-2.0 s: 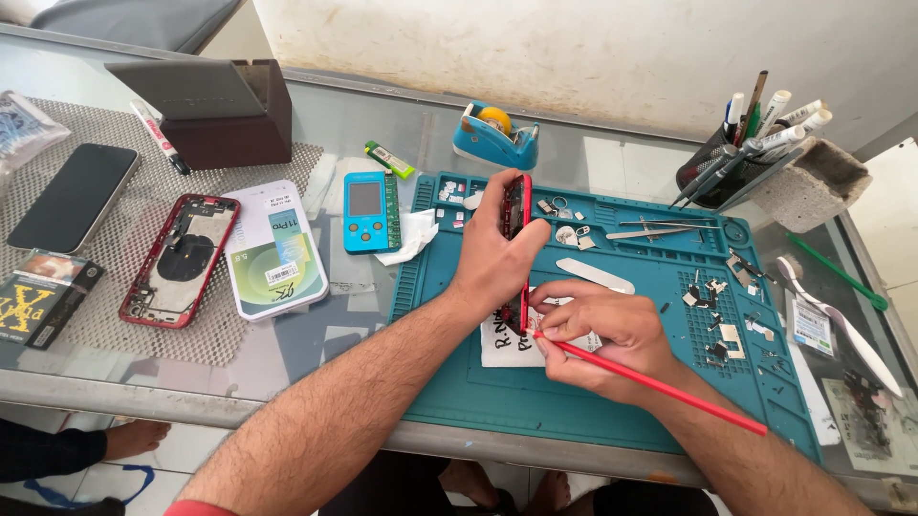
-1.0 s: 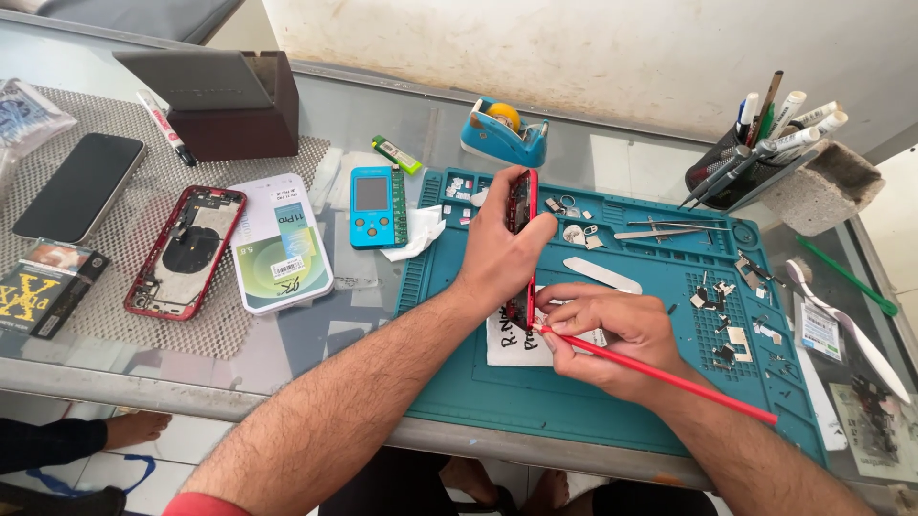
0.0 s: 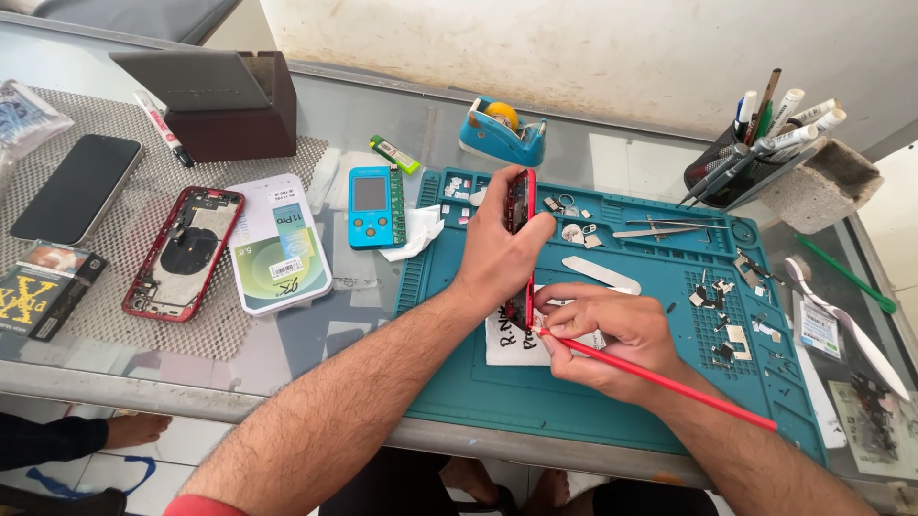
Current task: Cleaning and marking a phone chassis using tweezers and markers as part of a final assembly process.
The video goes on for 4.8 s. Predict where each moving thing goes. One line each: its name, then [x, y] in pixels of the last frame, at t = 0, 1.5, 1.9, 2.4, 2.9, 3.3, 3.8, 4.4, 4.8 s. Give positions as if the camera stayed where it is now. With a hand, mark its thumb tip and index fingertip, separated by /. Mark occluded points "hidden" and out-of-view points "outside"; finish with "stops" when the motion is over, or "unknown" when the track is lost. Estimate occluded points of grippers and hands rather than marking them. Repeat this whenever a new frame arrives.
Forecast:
red phone chassis: [525, 249] [534, 252] [536, 253] [548, 262] [544, 259] [539, 256] [528, 245] [536, 250] [547, 242]
red pencil: [656, 378] [632, 375] [626, 367] [628, 353] [691, 294] [700, 314] [686, 344] [673, 343] [717, 327]
left hand: [546, 223]/[530, 175] [558, 198]/[543, 176] [555, 206]/[531, 174] [565, 221]/[544, 183] [564, 212]/[539, 181] [561, 208]/[535, 180] [553, 205]/[513, 179] [566, 221]/[554, 200] [564, 200]/[565, 202]
right hand: [543, 338]/[555, 339] [551, 335]/[562, 300] [543, 330]/[558, 300] [557, 303]/[569, 305] [751, 241]/[662, 354] [771, 264]/[674, 387] [592, 280]/[591, 269] [606, 279]/[605, 286] [659, 250]/[617, 239]

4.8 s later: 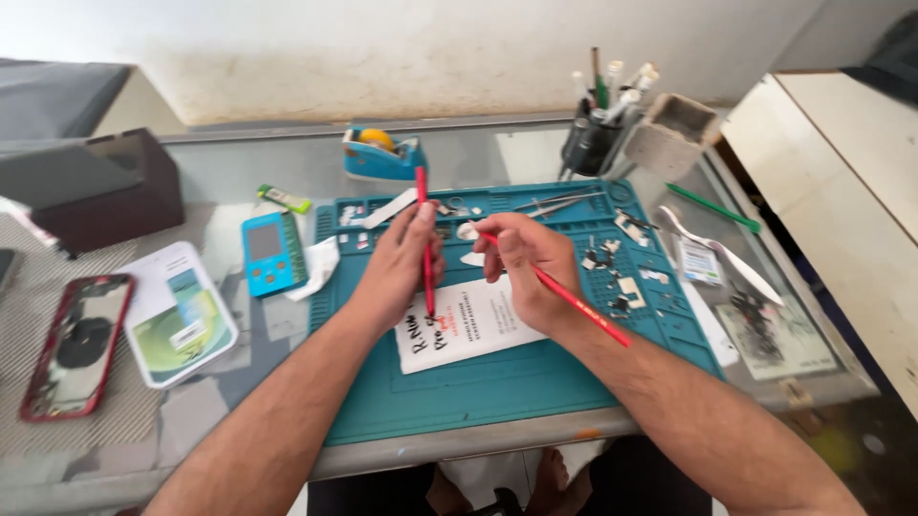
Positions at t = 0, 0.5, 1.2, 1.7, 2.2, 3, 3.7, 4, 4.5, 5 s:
red phone chassis: [426, 247] [440, 245] [435, 257] [440, 261] [475, 268] [483, 318] [481, 317] [471, 325] stops
red pencil: [555, 287] [538, 289] [545, 268] [718, 148] [659, 196] [622, 259] stops
white paint marker: [620, 112] [620, 112] [620, 112] [620, 112] [620, 112] [602, 83] [612, 102] [631, 91] [540, 198] [569, 247]
left hand: [428, 206]/[442, 206] [442, 207]/[454, 203] [442, 213]/[477, 225] [462, 230]/[477, 224] [507, 294]/[478, 223] [509, 351]/[492, 280] [507, 352]/[490, 279] [505, 313]/[489, 254] [481, 251]/[473, 219] [489, 265]/[484, 288]
right hand: [506, 231]/[477, 230] [491, 242]/[489, 220] [486, 241]/[488, 230] [717, 125]/[681, 152] [697, 213]/[701, 245] [615, 92]/[588, 74] [596, 104]/[634, 93] [648, 83]/[645, 73] [588, 156]/[577, 152] [518, 220]/[505, 256]

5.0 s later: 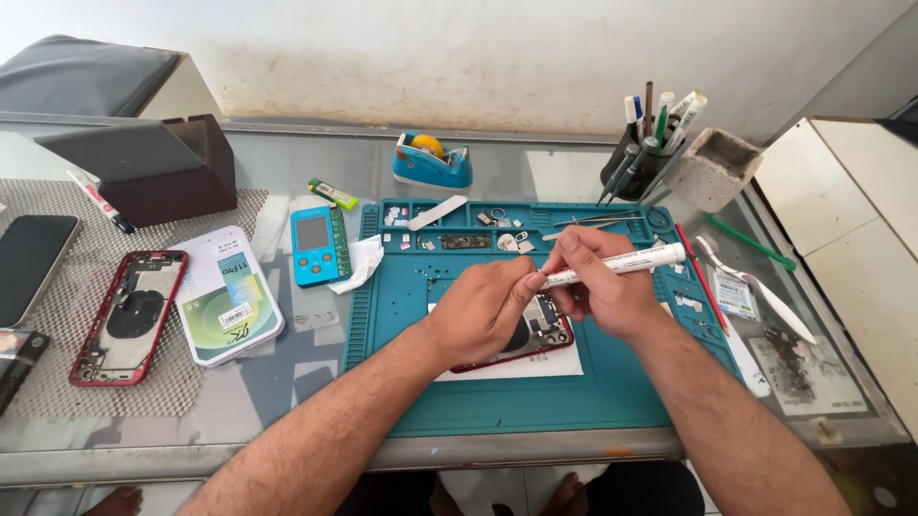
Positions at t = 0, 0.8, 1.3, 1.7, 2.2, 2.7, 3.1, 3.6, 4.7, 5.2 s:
red phone chassis: [522, 334] [519, 283] [481, 270] [497, 282] stops
white paint marker: [612, 267] [681, 240] [609, 294] [605, 292] [599, 284] [596, 287] [597, 288] [599, 292] [593, 303] [594, 307]
red marker cap: [506, 254] [497, 257] [463, 231] [475, 244] stops
left hand: [537, 276]/[525, 299] [527, 319]/[498, 276] [494, 228]/[482, 241] [503, 235]/[495, 250] [506, 236]/[500, 251] [507, 238]/[498, 250] stops
right hand: [566, 235]/[547, 269] [682, 202]/[648, 172] [539, 285]/[540, 259] [538, 285]/[543, 273] [537, 276]/[542, 264] [533, 279]/[540, 268] [535, 281]/[543, 270] [533, 281]/[544, 268] [526, 295]/[537, 282] [525, 299]/[537, 283]

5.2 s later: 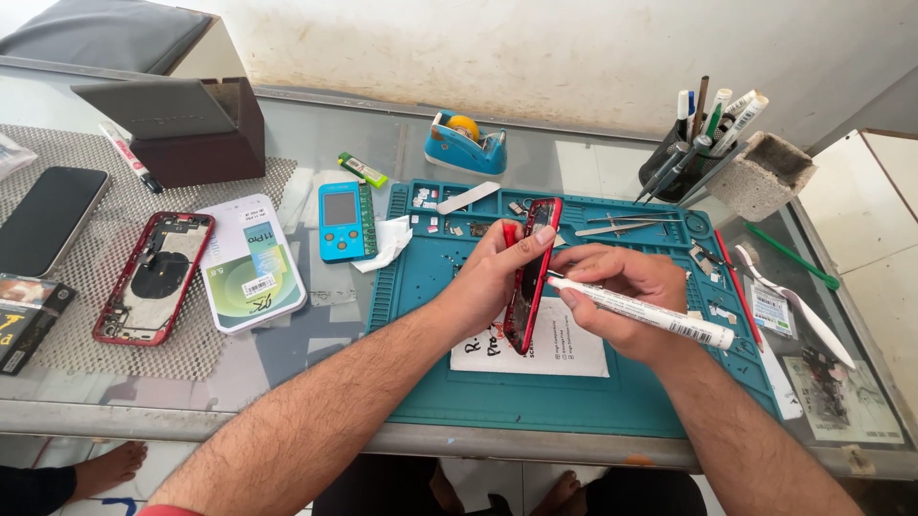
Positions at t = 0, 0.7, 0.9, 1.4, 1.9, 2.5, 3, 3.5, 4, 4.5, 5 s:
white paint marker: [641, 311] [637, 312] [637, 309] [635, 313] [656, 300] [696, 275] [636, 315] [621, 321] stops
right hand: [560, 295]/[574, 281] [557, 299]/[569, 284] [558, 296]/[568, 280] [556, 301]/[567, 284] [581, 279]/[589, 271] [635, 243]/[629, 235] [558, 302]/[569, 289] [546, 309]/[553, 296] [547, 312]/[554, 299] [549, 312]/[555, 297] [553, 306]/[560, 292]

